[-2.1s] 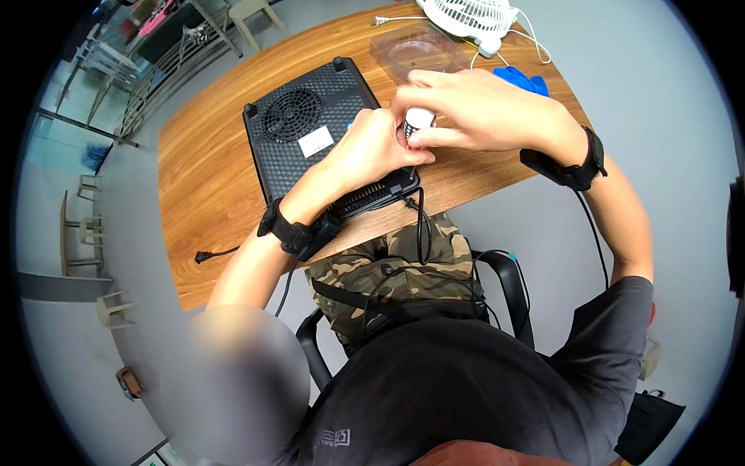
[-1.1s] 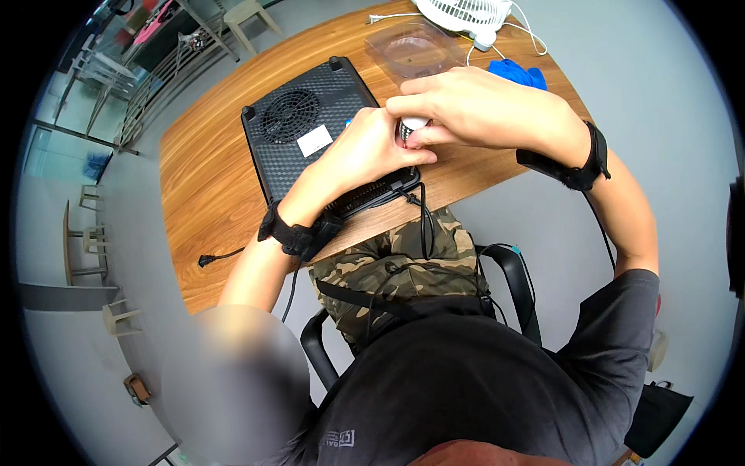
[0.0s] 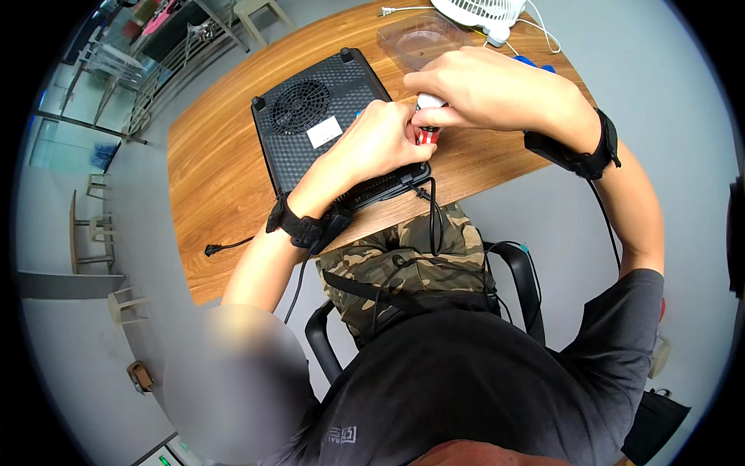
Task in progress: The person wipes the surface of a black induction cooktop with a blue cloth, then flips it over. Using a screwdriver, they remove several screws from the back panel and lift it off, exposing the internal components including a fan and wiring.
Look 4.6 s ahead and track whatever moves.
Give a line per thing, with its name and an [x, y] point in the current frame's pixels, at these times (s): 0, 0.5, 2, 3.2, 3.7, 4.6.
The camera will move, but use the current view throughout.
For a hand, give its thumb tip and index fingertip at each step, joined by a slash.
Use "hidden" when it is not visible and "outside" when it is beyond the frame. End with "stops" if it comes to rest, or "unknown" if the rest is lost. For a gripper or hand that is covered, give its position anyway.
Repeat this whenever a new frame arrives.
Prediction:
left hand: [426, 147]/[422, 131] [435, 144]/[419, 130] [436, 154]/[418, 135] [431, 154]/[414, 138] [437, 154]/[412, 144] [429, 164]/[413, 146]
right hand: [423, 117]/[432, 94] [421, 119]/[424, 91] [431, 134]/[431, 111] [427, 125]/[442, 100] [427, 138]/[442, 105] [430, 140]/[444, 112]

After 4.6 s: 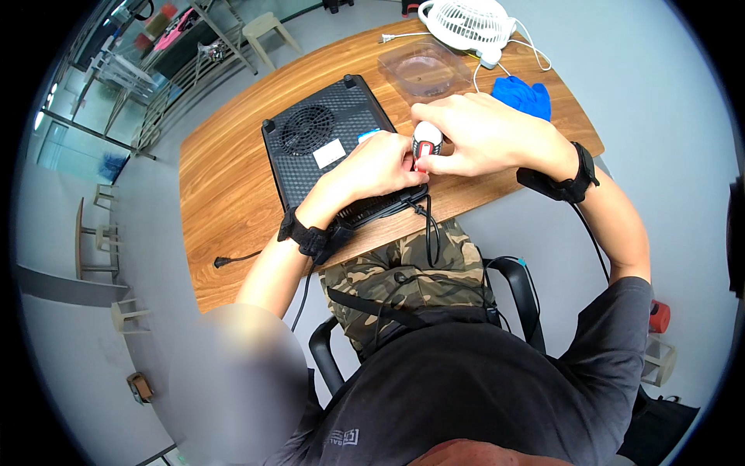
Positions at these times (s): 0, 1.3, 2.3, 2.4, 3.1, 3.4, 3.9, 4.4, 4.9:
red, white and black screwdriver: [425, 146] [424, 145] [424, 143] [426, 145] [424, 140] [426, 136] [445, 122] [469, 116] [511, 116]
left hand: [426, 183]/[411, 166] [429, 181]/[409, 169] [429, 175]/[414, 157] [430, 176]/[414, 158] [430, 176]/[417, 157] [431, 172]/[418, 154] [413, 177]/[417, 161] [439, 169]/[435, 162] [454, 154]/[448, 157]
right hand: [424, 159]/[437, 133] [427, 160]/[431, 132] [424, 154]/[431, 126] [423, 155]/[429, 126] [419, 149]/[432, 127] [417, 144]/[431, 123] [434, 113]/[448, 94] [459, 108]/[466, 83] [506, 104]/[523, 101]

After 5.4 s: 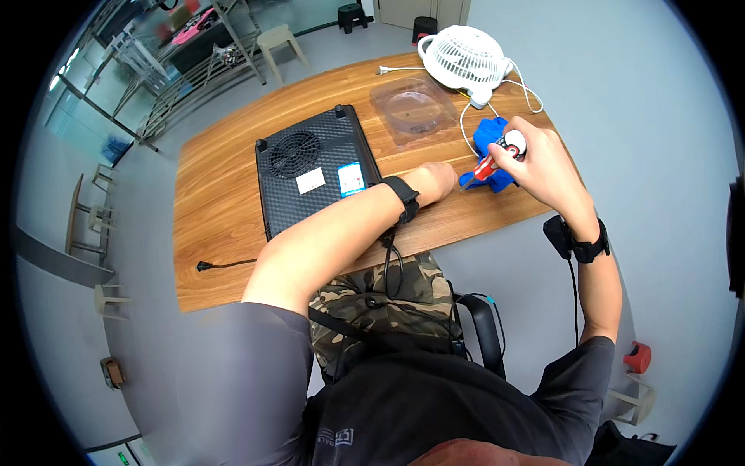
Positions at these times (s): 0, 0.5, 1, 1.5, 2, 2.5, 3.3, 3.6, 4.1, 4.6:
red, white and black screwdriver: [495, 161] [494, 164] [492, 170] [383, 168] [247, 231] [254, 236] [256, 232] [250, 230] [255, 228] [259, 227]
left hand: [442, 186]/[441, 189] [437, 189]/[433, 192] [437, 194]/[441, 189] [352, 185]/[355, 173] [267, 255]/[261, 243] [274, 257]/[265, 253] [275, 259]/[265, 248] [271, 254]/[263, 246] [272, 251]/[265, 245] [278, 252]/[259, 242]
right hand: [493, 148]/[512, 148] [490, 152]/[509, 152] [489, 158]/[506, 158] [367, 166]/[386, 141] [232, 250]/[239, 223] [238, 251]/[247, 226] [246, 252]/[249, 225] [236, 254]/[256, 218] [236, 241]/[264, 217] [246, 242]/[247, 215]

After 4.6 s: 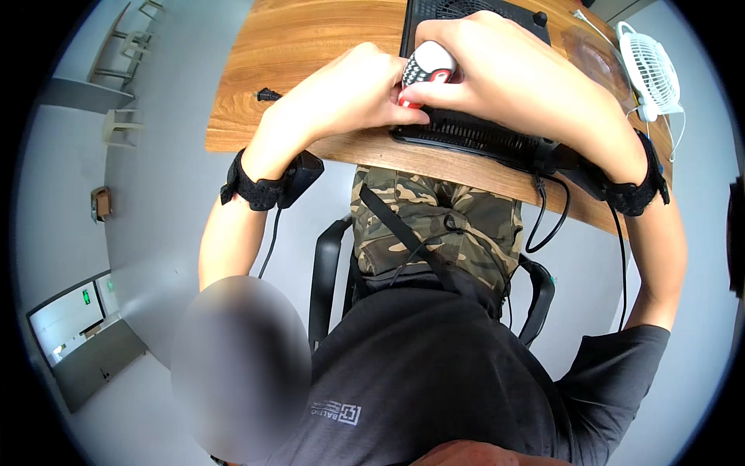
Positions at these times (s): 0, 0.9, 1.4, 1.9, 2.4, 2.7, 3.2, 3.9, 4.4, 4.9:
red, white and black screwdriver: [424, 76] [419, 73] [412, 78] [399, 73] [406, 83] [386, 90] [403, 81] [393, 84] [385, 83] [398, 87]
left hand: [419, 121]/[392, 95] [420, 119]/[398, 88] [421, 117]/[404, 88] [399, 120]/[393, 96] [415, 118]/[397, 95] [413, 122]/[403, 98] [424, 128]/[399, 97] [405, 123]/[389, 98] [413, 115]/[401, 87] [419, 116]/[402, 96]
right hand: [413, 87]/[430, 51] [426, 86]/[459, 67] [406, 97]/[445, 71] [386, 77]/[413, 67] [417, 68]/[434, 45] [398, 97]/[390, 72] [403, 84]/[415, 58] [397, 90]/[400, 66] [384, 92]/[387, 63] [402, 95]/[403, 60]

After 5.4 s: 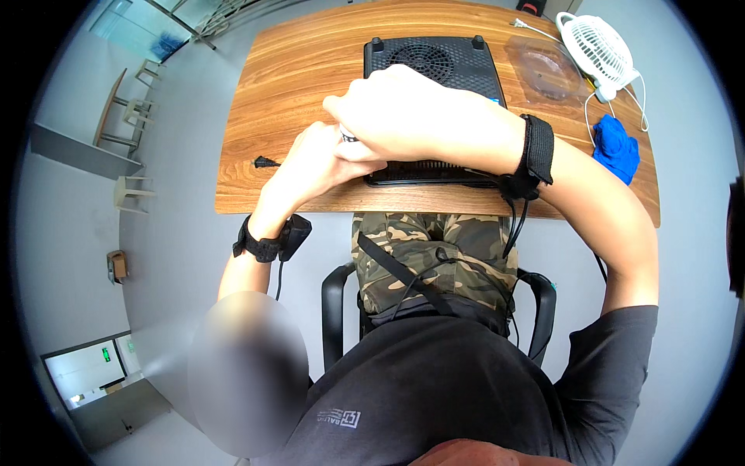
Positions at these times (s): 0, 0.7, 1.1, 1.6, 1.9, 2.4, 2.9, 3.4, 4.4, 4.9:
red, white and black screwdriver: [349, 136] [357, 141] [355, 131] [354, 132] [354, 142] [353, 136] [351, 133] [344, 129] [350, 112] [568, 74]
left hand: [377, 164]/[363, 145] [378, 162]/[364, 144] [378, 164]/[366, 143] [383, 162]/[363, 143] [374, 162]/[355, 144] [372, 165]/[359, 149] [369, 167]/[353, 152] [371, 157]/[355, 142] [365, 170]/[363, 163] [478, 134]/[483, 127]
right hand: [345, 145]/[349, 112] [357, 144]/[348, 123] [354, 142]/[358, 108] [359, 145]/[360, 113] [348, 159]/[337, 123] [342, 156]/[341, 112] [338, 143]/[350, 111] [342, 141]/[347, 109] [343, 119]/[354, 92] [566, 71]/[577, 57]

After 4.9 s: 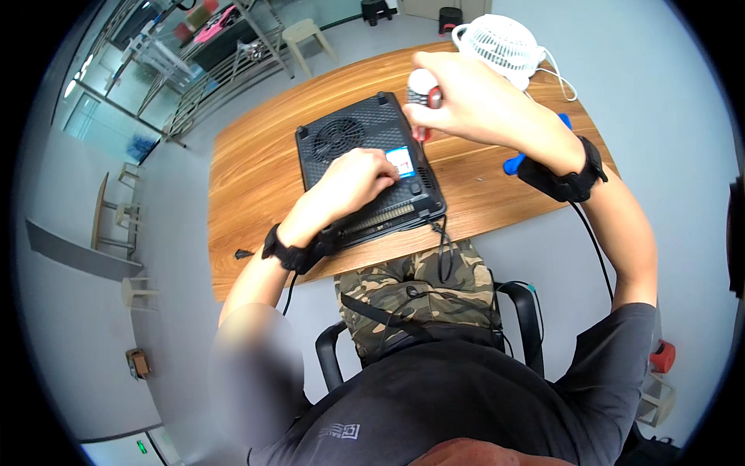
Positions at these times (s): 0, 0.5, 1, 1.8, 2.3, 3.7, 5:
red, white and black screwdriver: [423, 105] [537, 131] [528, 124] [394, 50] [379, 55] [366, 64] [364, 69]
left hand: [390, 183]/[394, 175] [479, 172]/[476, 173] [473, 180]/[476, 178] [393, 76]/[388, 68] [386, 73]/[377, 71] [378, 80]/[375, 78] [380, 83]/[373, 80]
right hand: [418, 104]/[428, 84] [535, 128]/[546, 117] [526, 123]/[536, 109] [379, 47]/[393, 34] [368, 54]/[378, 45] [356, 64]/[377, 60] [363, 74]/[369, 64]

